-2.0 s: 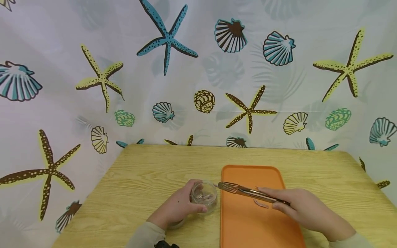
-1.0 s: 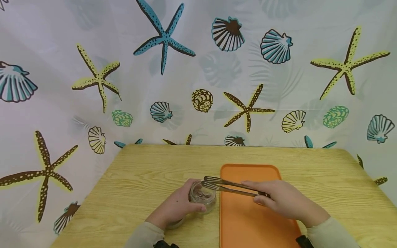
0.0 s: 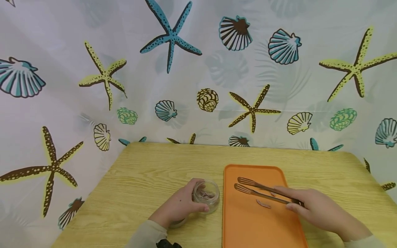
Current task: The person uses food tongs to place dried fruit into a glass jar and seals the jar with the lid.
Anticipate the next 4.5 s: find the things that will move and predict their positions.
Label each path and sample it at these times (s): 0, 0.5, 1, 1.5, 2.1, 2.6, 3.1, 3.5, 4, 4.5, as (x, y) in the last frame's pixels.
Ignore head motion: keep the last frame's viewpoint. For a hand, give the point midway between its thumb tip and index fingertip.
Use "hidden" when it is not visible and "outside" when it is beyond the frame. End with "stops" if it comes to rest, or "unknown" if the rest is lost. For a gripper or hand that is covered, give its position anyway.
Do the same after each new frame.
metal food tongs: (268, 193) (279, 199) (289, 206) (289, 205) (276, 198) (263, 192) (259, 192) (262, 197) (264, 194) (258, 190)
dried fruit strip: (264, 205) (264, 205) (264, 205) (264, 198) (250, 191) (234, 195) (233, 195) (233, 195) (236, 190) (228, 183)
right hand: (260, 189) (269, 195) (279, 203) (279, 202) (268, 194) (256, 189) (251, 188) (254, 190) (255, 189) (250, 187)

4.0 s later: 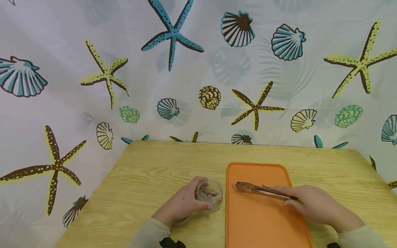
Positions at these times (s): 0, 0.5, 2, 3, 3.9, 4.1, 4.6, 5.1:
metal food tongs: (267, 192) (261, 189) (262, 191) (294, 194) (301, 194) (299, 193) (292, 191) (279, 188)
dried fruit strip: (239, 189) (231, 182) hidden hidden hidden hidden hidden hidden
dried fruit strip: (267, 187) (267, 187) (267, 187) (267, 187) (269, 186) (267, 184) (258, 182) (244, 180)
right hand: (258, 187) (253, 185) (254, 186) (282, 191) (289, 193) (288, 192) (281, 189) (270, 186)

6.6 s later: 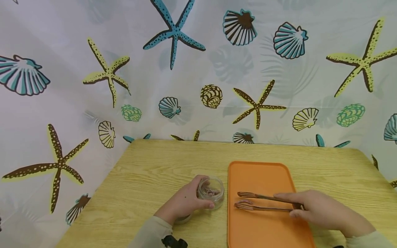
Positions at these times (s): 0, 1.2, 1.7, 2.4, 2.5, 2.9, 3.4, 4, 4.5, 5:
metal food tongs: (270, 203) (261, 186) (250, 183) (263, 184) (268, 183) (295, 178) (320, 179) (328, 191) stops
dried fruit strip: (244, 202) (229, 187) (215, 184) (212, 192) (212, 192) (212, 192) (212, 192) (212, 192) (212, 192) hidden
right hand: (261, 196) (255, 183) (244, 180) (255, 180) (259, 179) (281, 176) (304, 175) (311, 176) (302, 169) (268, 173)

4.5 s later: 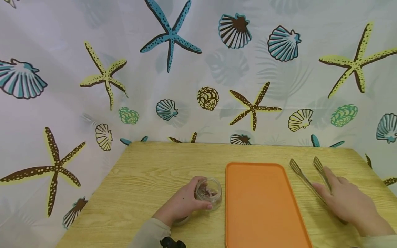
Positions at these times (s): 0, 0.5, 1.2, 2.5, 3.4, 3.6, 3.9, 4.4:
round white jar lid: (181, 220) (181, 220) (181, 220) (181, 220) (183, 203) (183, 198) (185, 194) (187, 194)
left hand: (199, 183) (199, 183) (200, 183) (180, 190) (177, 192) (178, 187) (180, 184) (183, 181)
right hand: (297, 168) (265, 173) (224, 178) (198, 182) stops

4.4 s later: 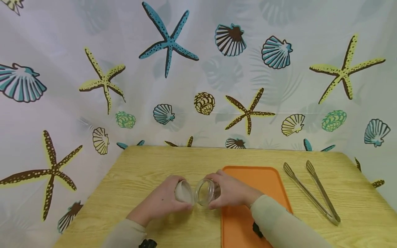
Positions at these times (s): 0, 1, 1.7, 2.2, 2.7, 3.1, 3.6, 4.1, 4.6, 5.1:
round white jar lid: (184, 194) (201, 191) (202, 190) (202, 190) (204, 190) (202, 190) (204, 189) stops
left hand: (180, 184) (193, 180) (198, 183) (192, 179) (197, 181) (194, 178) (195, 182) (194, 179) stops

